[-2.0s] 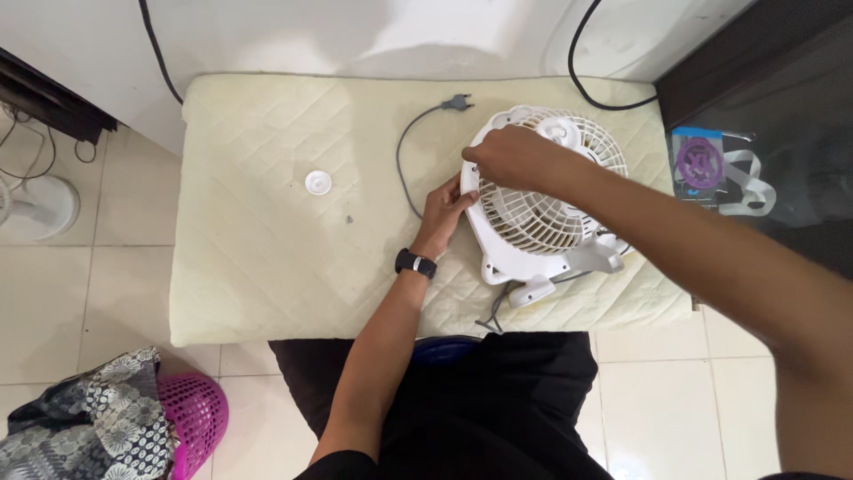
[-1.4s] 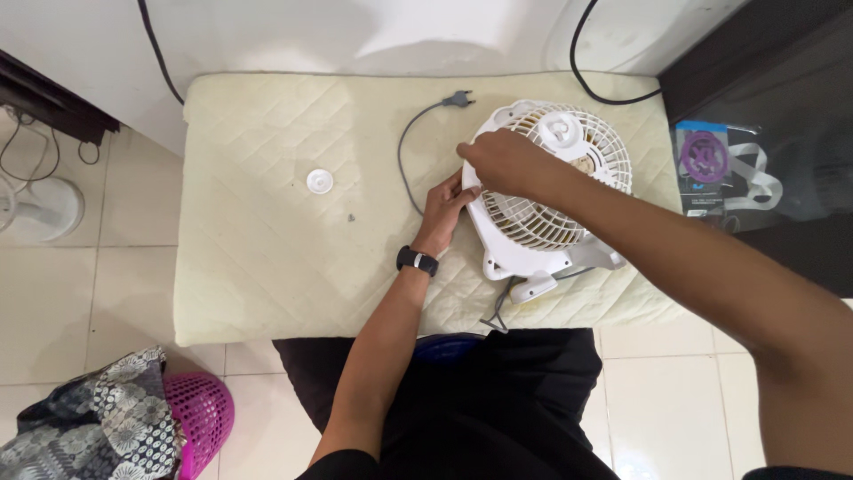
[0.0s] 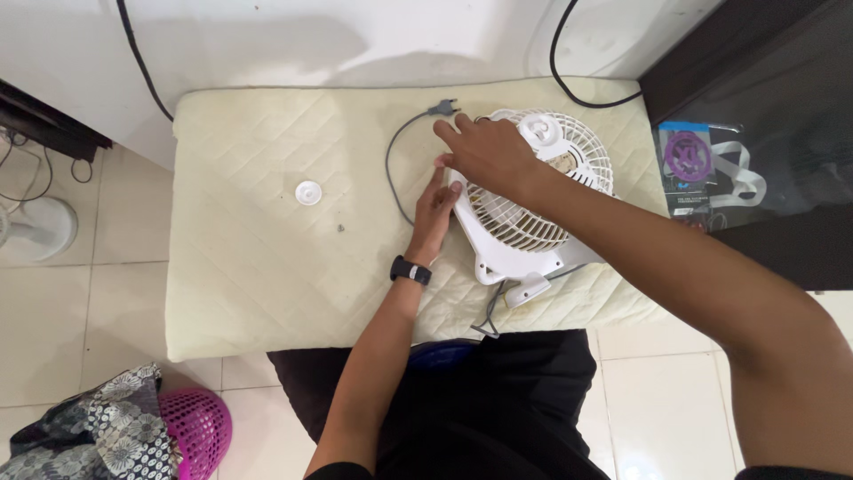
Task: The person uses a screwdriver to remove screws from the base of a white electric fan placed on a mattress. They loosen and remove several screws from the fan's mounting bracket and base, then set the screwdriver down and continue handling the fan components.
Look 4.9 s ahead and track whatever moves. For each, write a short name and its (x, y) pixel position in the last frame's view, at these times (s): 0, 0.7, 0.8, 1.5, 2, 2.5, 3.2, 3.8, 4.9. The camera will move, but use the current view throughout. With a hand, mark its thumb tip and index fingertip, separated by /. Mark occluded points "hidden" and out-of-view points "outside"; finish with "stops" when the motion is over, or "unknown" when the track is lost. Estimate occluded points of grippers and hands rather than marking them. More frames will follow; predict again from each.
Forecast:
left hand: (461, 184)/(446, 161) (454, 183)/(458, 175) (451, 184)/(450, 168) (462, 187)/(455, 165) (461, 187)/(457, 166) (458, 188)/(449, 164) stops
right hand: (440, 167)/(449, 133) (434, 177)/(441, 153) (449, 181)/(452, 164) (476, 178)/(464, 173) (471, 185)/(455, 174) (468, 185)/(464, 167) (444, 181)/(443, 153) (469, 180)/(455, 175) (598, 150)/(598, 162)

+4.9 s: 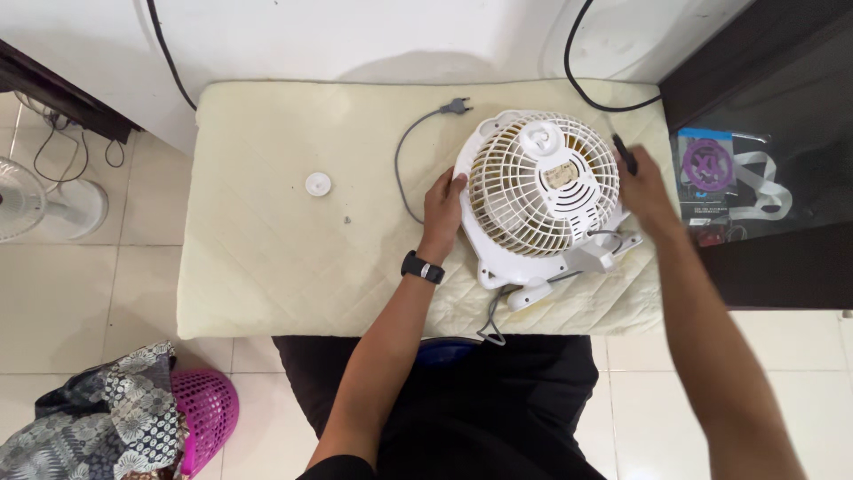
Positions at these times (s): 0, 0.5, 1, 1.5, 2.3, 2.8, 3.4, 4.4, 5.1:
white electric fan: (541, 197) (477, 182) (479, 173) (482, 171) (485, 171) (481, 176) stops
black-handled screwdriver: (622, 151) (567, 168) (569, 170) (569, 171) (569, 174) (614, 171) (608, 181) (600, 183) (596, 180)
left hand: (462, 177)/(464, 168) (396, 130)/(400, 120) (299, 208)/(295, 196) (351, 216)/(349, 210) (347, 218)/(344, 216) (333, 213)/(332, 212) (337, 225)/(338, 212) (399, 230)/(399, 220) (400, 231)/(400, 224)
right hand: (614, 153)/(613, 165) (558, 174)/(563, 183) (558, 174)/(561, 187) (558, 175)/(562, 189) (561, 180)/(561, 190) (605, 184)/(597, 176) (590, 186)/(597, 180) (583, 189)/(593, 182) (581, 187)/(589, 177)

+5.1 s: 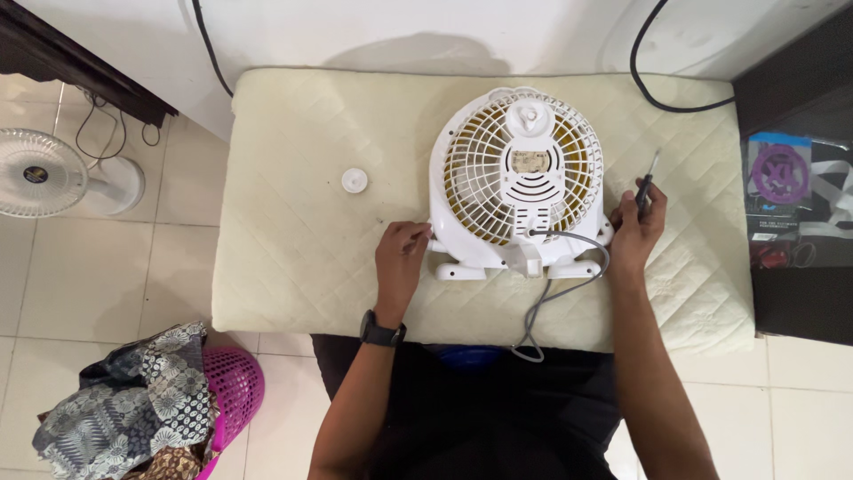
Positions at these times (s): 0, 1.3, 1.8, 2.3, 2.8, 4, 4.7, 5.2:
black-handled screwdriver: (645, 187) (440, 217) (440, 217) (438, 217) (432, 213) hidden hidden (420, 216)
right hand: (628, 193)/(637, 182) (439, 225)/(442, 210) (439, 226)/(442, 211) (437, 228)/(440, 211) (415, 230)/(433, 205) (410, 240)/(414, 216) (423, 237)/(407, 206) (415, 229)/(408, 192)

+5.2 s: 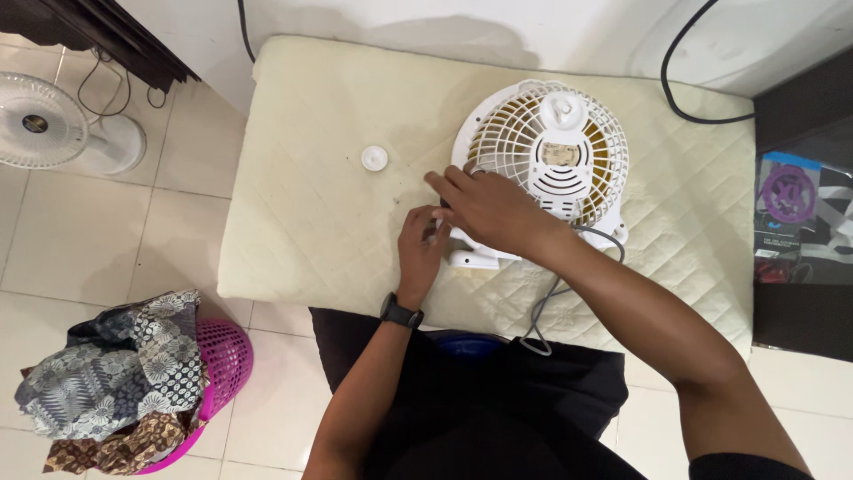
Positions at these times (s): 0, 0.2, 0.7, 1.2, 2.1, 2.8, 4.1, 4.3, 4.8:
black-handled screwdriver: (445, 205) (450, 209) (460, 218) (466, 216) (477, 212) (482, 215) (489, 212) (490, 211) hidden
left hand: (447, 224)/(444, 209) (449, 223)/(445, 210) (456, 226)/(457, 210) (467, 228)/(465, 202) (471, 230)/(470, 218) (472, 227)/(471, 220) (477, 228)/(474, 221) (474, 227)/(474, 222) (475, 230)/(464, 210)
right hand: (440, 218)/(435, 181) (456, 216)/(445, 200) (472, 227)/(453, 207) (487, 232)/(465, 218) (493, 227)/(480, 216) (499, 235)/(481, 223) (476, 213)/(489, 212) (480, 225)/(480, 200) (475, 230)/(487, 222)

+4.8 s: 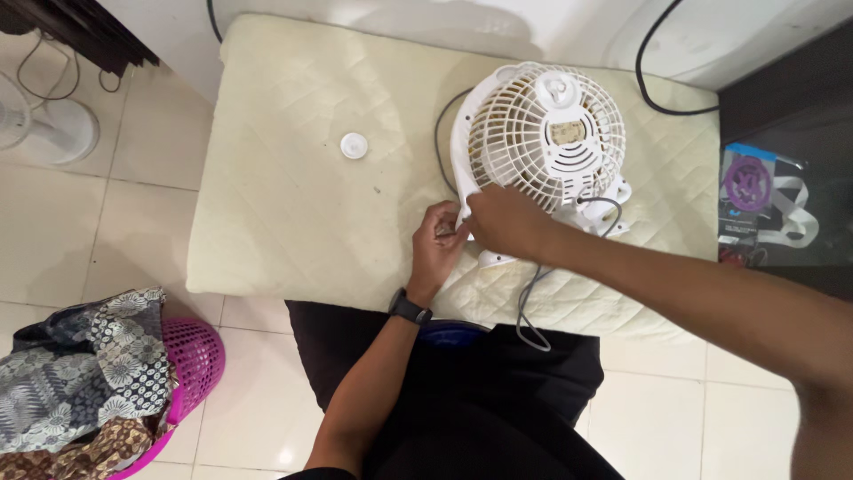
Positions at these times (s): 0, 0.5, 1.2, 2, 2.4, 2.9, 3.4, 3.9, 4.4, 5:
white electric fan: (538, 156) (539, 159) (539, 157) (537, 156) (540, 154) (538, 158) (547, 146) stops
black-handled screwdriver: hidden hidden hidden hidden hidden (474, 207) (471, 186) (467, 185) (463, 183) hidden
left hand: (469, 226)/(458, 205) (466, 228)/(464, 222) (469, 232)/(466, 216) (466, 226)/(465, 215) (465, 226)/(463, 216) (464, 220)/(444, 199) (468, 197)/(467, 189) (467, 191)/(464, 186) (466, 188)/(463, 188) (471, 195)/(467, 188)
right hand: (470, 225)/(482, 217) (493, 229)/(471, 215) (467, 230)/(476, 206) (467, 223)/(471, 204) (489, 231)/(480, 223) (470, 212)/(476, 202) (483, 198)/(472, 182) (482, 180)/(481, 179) (473, 195)/(461, 175) (465, 181)/(474, 169)

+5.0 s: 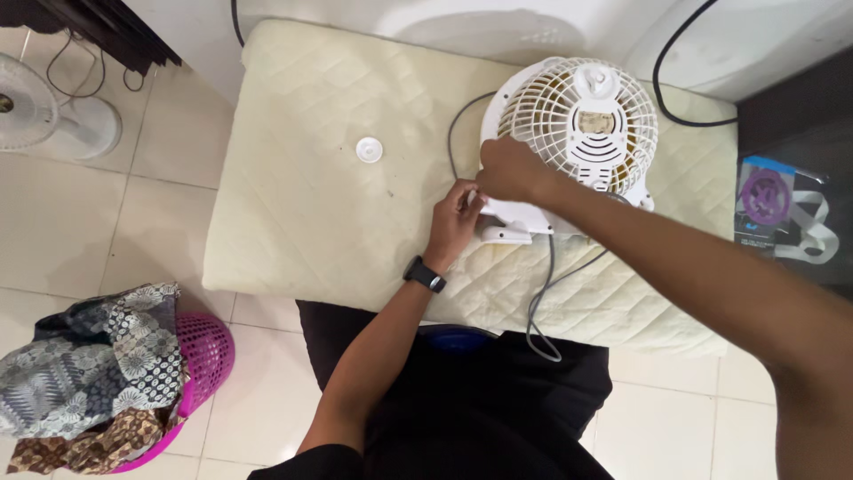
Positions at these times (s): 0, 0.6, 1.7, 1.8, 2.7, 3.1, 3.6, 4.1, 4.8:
white electric fan: (568, 149) (564, 148) (565, 144) (565, 147) (561, 149) (561, 152) (558, 151) (560, 158) (541, 155)
black-handled screwdriver: hidden hidden hidden hidden hidden hidden (662, 167) (661, 215) (633, 223)
left hand: (484, 197)/(480, 190) (481, 196)/(469, 181) (480, 196)/(476, 187) (480, 192)/(478, 189) (476, 193)/(476, 192) (476, 195)/(474, 185) (469, 199)/(466, 188) (383, 206)/(389, 192) (388, 191)/(388, 185)
right hand: (478, 183)/(487, 171) (488, 195)/(490, 186) (480, 196)/(490, 181) (482, 190)/(489, 176) (495, 195)/(475, 188) (479, 191)/(490, 184) (638, 156)/(642, 147) (647, 208)/(645, 208) (622, 218)/(615, 219)

